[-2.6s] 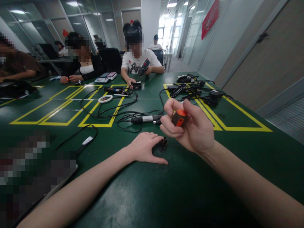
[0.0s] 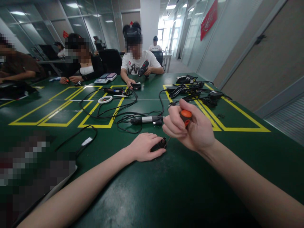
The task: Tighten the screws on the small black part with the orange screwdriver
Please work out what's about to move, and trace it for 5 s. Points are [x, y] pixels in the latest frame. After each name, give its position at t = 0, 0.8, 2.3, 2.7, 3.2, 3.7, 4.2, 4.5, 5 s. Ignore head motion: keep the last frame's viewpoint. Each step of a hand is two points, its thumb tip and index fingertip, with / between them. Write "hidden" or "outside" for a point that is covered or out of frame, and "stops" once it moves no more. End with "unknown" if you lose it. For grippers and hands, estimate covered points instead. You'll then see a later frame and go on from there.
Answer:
orange and black screwdriver: [184, 118] [181, 121] [179, 123] [180, 126] [179, 118] [183, 114] [181, 121] [177, 119] [177, 116]
right hand: [179, 93]/[185, 128] [182, 98]/[178, 120] [181, 102]/[177, 121] [179, 107]/[180, 128] [170, 99]/[181, 128] [178, 94]/[185, 125] [173, 100]/[180, 131] [177, 99]/[173, 125] [178, 95]/[174, 120]

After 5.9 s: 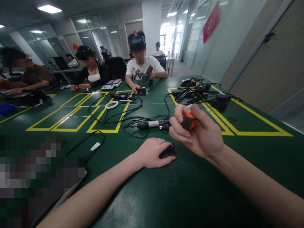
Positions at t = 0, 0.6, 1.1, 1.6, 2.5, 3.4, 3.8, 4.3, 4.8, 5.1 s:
right hand: [192, 99]/[185, 124] [185, 100]/[185, 129] [189, 100]/[185, 126] [191, 102]/[181, 119] [188, 99]/[184, 126] [198, 99]/[180, 119] [196, 103]/[177, 121] [192, 107]/[179, 122] [194, 101]/[181, 127] [197, 102]/[180, 126]

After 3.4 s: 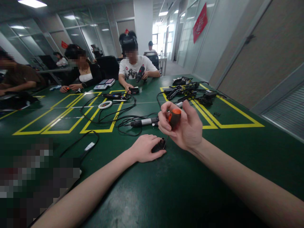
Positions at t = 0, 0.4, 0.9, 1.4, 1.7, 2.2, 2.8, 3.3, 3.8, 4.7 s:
orange and black screwdriver: [174, 120] [173, 120] [170, 120] [171, 118] [170, 121] [177, 117] [160, 133] [157, 140] [158, 139] [163, 143]
small black part: [159, 146] [159, 146] [160, 146] [160, 145] [160, 145] [159, 144] [149, 146] [148, 150] [149, 141] [149, 139]
left hand: [166, 152]/[158, 148] [165, 152]/[159, 147] [167, 152]/[160, 146] [167, 152]/[160, 146] [167, 152]/[159, 147] [164, 151]/[156, 150] [151, 154]/[139, 152] [148, 159]/[138, 154] [150, 148]/[146, 143] [151, 150]/[149, 143]
right hand: [178, 97]/[166, 115] [176, 101]/[164, 118] [174, 105]/[166, 118] [176, 99]/[168, 123] [178, 100]/[167, 122] [190, 94]/[169, 119] [155, 140]/[158, 137] [159, 149]/[149, 140] [155, 151]/[153, 147] [149, 142]/[148, 138]

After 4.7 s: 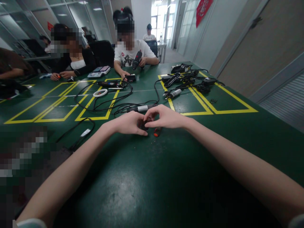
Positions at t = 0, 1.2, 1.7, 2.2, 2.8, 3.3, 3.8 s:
orange and black screwdriver: [158, 129] [158, 129] [155, 127] [156, 121] stops
small black part: [145, 125] [149, 134] [147, 133] [149, 134] [165, 126] [232, 121] [250, 126]
left hand: [146, 135]/[145, 129] [141, 143]/[137, 140] [144, 139]/[146, 132] [132, 131]/[134, 129] [141, 151]/[141, 148] [157, 143]/[155, 144] [154, 126]/[153, 128]
right hand: [145, 127]/[144, 124] [150, 142]/[148, 135] [157, 126]/[156, 125] [143, 146]/[141, 125] [158, 130]/[162, 128] [217, 122]/[227, 126] [248, 117]/[264, 117]

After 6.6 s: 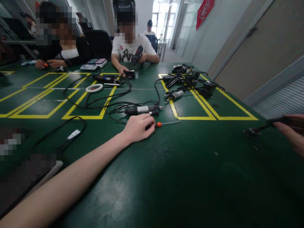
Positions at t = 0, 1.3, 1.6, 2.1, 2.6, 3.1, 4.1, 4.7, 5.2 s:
right hand: [268, 124]/[278, 121] [256, 154]/[251, 154] [255, 153]/[247, 148] [253, 149]/[247, 145] [247, 144]/[243, 143] [250, 147]/[243, 144] [249, 145]/[248, 144] [242, 143]/[242, 143] [273, 139]/[272, 136]

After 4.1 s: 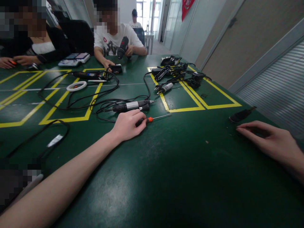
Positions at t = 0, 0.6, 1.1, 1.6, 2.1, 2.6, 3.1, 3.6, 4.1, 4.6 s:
right hand: [235, 131]/[234, 130] [228, 129]/[228, 129] [255, 122]/[253, 120] [253, 121]/[254, 119] [250, 117]/[251, 118] [244, 119]/[246, 118] [243, 119]/[246, 118] [245, 119]/[243, 120] [246, 121]/[242, 122] [229, 119]/[236, 114]

